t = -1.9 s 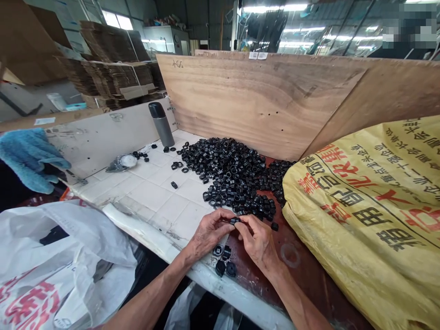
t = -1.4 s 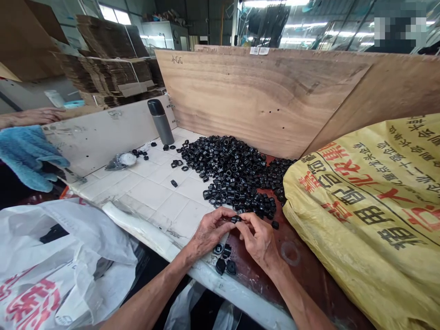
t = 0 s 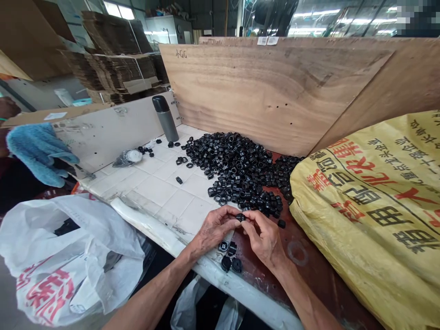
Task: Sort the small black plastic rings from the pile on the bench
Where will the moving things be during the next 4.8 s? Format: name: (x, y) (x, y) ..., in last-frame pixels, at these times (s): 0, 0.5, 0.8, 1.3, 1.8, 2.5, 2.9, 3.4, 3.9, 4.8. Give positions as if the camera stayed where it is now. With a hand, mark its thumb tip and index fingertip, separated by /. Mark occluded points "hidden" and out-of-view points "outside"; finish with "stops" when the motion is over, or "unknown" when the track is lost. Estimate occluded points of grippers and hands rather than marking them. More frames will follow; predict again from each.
small black plastic ring: (240, 217) (240, 216) (239, 221) (239, 220) (240, 223) (232, 254) stops
small black plastic ring: hidden hidden hidden hidden hidden (226, 207) (238, 215) stops
left hand: (242, 221)/(243, 216) (242, 222)/(242, 216) (241, 225)/(245, 219) (241, 223)/(242, 216) (239, 227)/(245, 221) (227, 210)/(225, 203) (237, 220)/(240, 213) (241, 218)/(244, 210) (244, 221)/(245, 213) (244, 221)/(244, 213)
right hand: (245, 220)/(242, 218) (245, 219)/(244, 218) (244, 215)/(244, 225) (245, 217)/(243, 222) (244, 217)/(244, 228) (255, 222)/(255, 221) (250, 222)/(244, 213) (247, 221)/(244, 213) (245, 218)/(247, 214) (247, 217)/(246, 225)

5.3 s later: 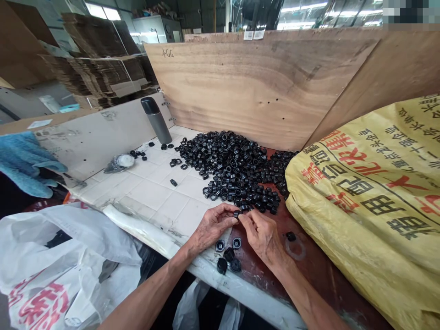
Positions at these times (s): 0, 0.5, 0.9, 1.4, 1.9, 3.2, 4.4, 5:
small black plastic ring: (236, 214) (237, 213) (237, 213) (237, 215) (236, 215) (235, 242) hidden hidden
left hand: (239, 219)/(240, 212) (238, 219)/(238, 211) (238, 218)/(239, 211) (239, 219)/(241, 213) (236, 220)/(239, 213) (238, 239)/(239, 234) (235, 216)/(237, 210) (237, 216)/(240, 206)
right hand: (242, 218)/(242, 223) (241, 219)/(239, 221) (242, 219)/(242, 221) (243, 218)/(241, 220) (241, 215)/(240, 220) (249, 215)/(250, 218) (248, 216)/(247, 212) (248, 219)/(241, 211)

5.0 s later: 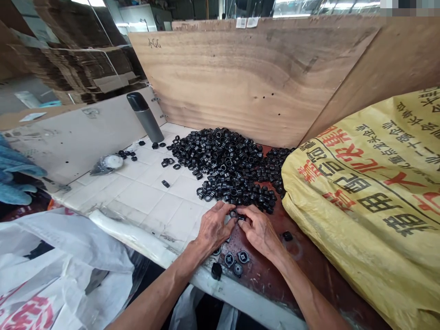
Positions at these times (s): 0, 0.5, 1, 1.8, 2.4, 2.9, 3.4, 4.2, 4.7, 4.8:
left hand: (233, 217)/(236, 207) (234, 219)/(237, 211) (239, 218)/(237, 209) (241, 220)/(240, 212) (240, 217)/(239, 211) (239, 217)/(239, 210) (239, 216)/(240, 210) (236, 225)/(236, 218) (232, 227)/(232, 219) (233, 227)/(233, 220)
right hand: (244, 221)/(236, 212) (241, 218)/(239, 212) (245, 215)/(243, 209) (245, 217)/(240, 217) (241, 219)/(241, 221) (245, 215)/(241, 216) (242, 216)/(240, 214) (238, 220)/(237, 226) stops

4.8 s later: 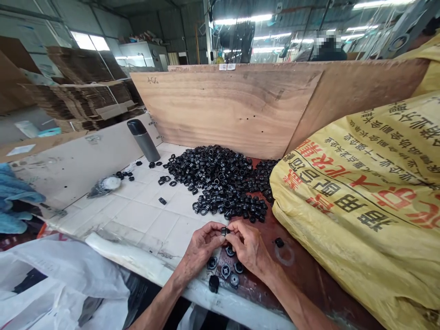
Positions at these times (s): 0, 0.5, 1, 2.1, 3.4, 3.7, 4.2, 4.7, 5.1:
small black plastic ring: (225, 231) (235, 280) stops
small black plastic ring: hidden hidden (224, 234) (227, 229) (226, 227) (225, 228) (225, 240) (228, 250) (228, 250)
left hand: (226, 237)/(226, 230) (227, 226)/(226, 225) (223, 225)/(221, 226) (229, 235)/(228, 226) (227, 233)/(225, 225) (225, 232)/(225, 224) (225, 241)/(228, 239) (226, 226)/(229, 225) (226, 230)/(228, 221)
right hand: (230, 234)/(228, 234) (250, 223)/(252, 220) (245, 228)/(243, 226) (231, 231)/(235, 233) (230, 230)/(231, 236) (228, 233)/(233, 238) (231, 232)/(236, 239) (247, 222)/(242, 218) (237, 223)/(235, 220)

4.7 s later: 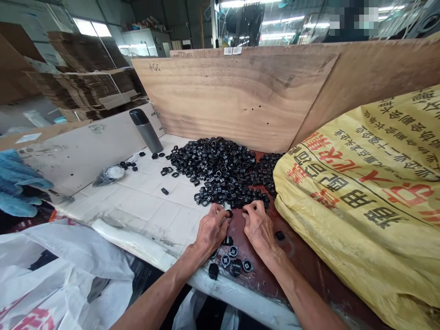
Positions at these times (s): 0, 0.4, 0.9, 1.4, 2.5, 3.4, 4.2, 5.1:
right hand: (248, 213)/(243, 210) (238, 214)/(236, 211) (236, 215)/(234, 210) (236, 215)/(234, 213) stops

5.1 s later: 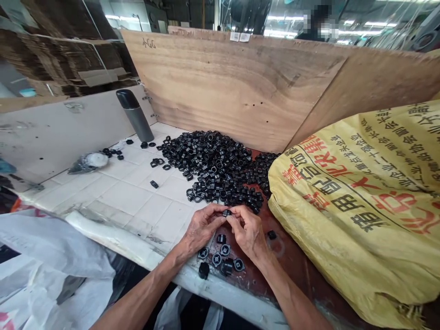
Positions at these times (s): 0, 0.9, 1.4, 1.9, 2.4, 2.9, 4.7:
small black plastic ring: (226, 213) (220, 217) (216, 244) stops
left hand: (226, 217)/(228, 211) (222, 223)/(223, 218) (219, 229)/(216, 231) (216, 214)/(218, 215) (223, 221)/(222, 212) (225, 220)/(227, 212) (225, 223)/(226, 211)
right hand: (229, 216)/(228, 215) (225, 219)/(223, 219) (243, 210)/(247, 214) (239, 217)/(237, 213) (228, 217)/(228, 222) (232, 216)/(226, 213) (228, 217)/(223, 218)

